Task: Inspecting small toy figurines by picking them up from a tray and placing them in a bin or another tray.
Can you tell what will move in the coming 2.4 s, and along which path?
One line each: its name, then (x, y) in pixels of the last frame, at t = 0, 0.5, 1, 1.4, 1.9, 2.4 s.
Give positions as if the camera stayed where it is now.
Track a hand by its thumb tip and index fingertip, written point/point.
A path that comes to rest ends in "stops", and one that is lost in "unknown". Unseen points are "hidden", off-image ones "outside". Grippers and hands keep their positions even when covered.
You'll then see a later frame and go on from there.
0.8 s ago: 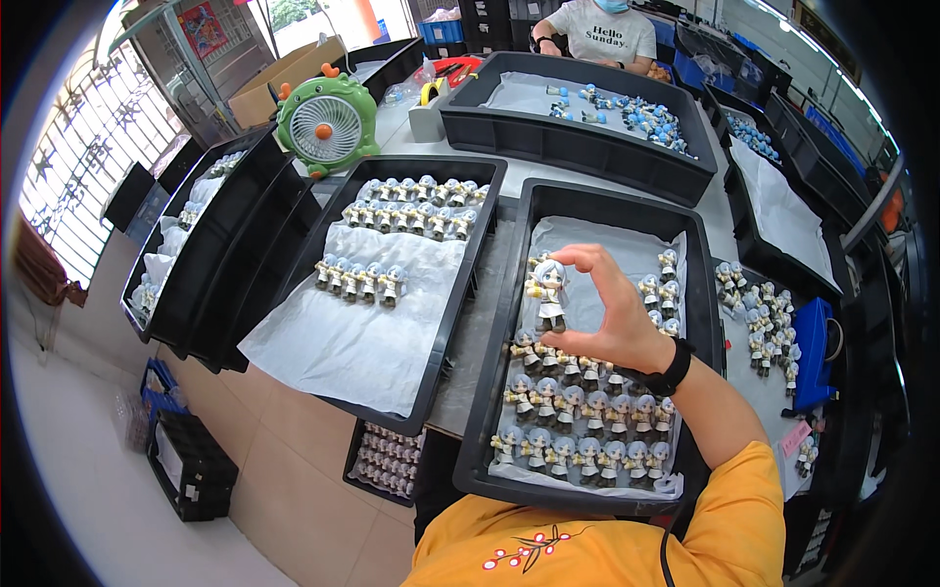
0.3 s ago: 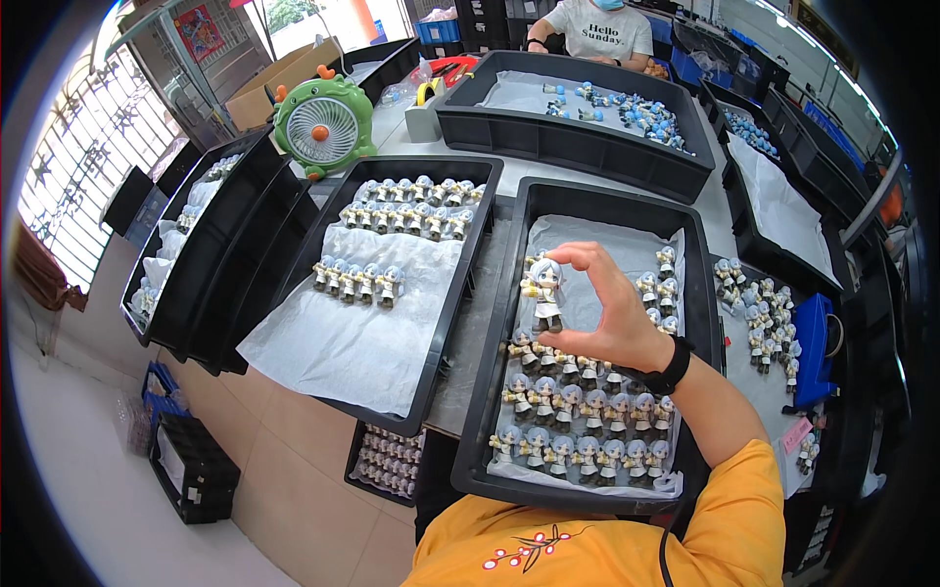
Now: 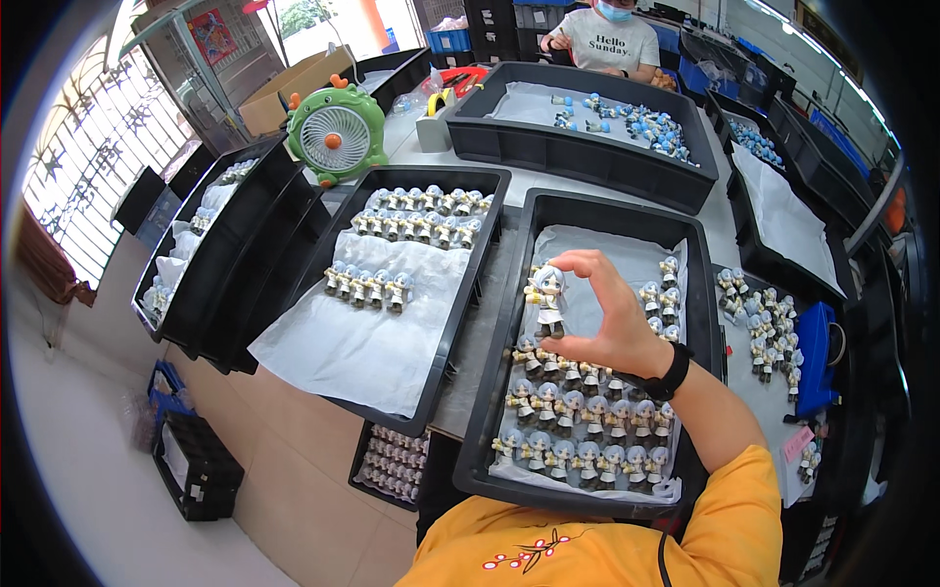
small white-haired toy figurine: (548, 301) (544, 308) (572, 260) (565, 267) stops
left hand: (379, 545)/(386, 552) (407, 495)/(418, 489) (571, 277)/(557, 220) (564, 274)/(558, 234) (559, 275)/(556, 237) (553, 270)/(557, 240)
right hand: (549, 343)/(558, 267) (547, 351)/(555, 271) (563, 307)/(583, 228) (560, 312)/(575, 234) (561, 314)/(573, 233) (562, 315)/(584, 225)

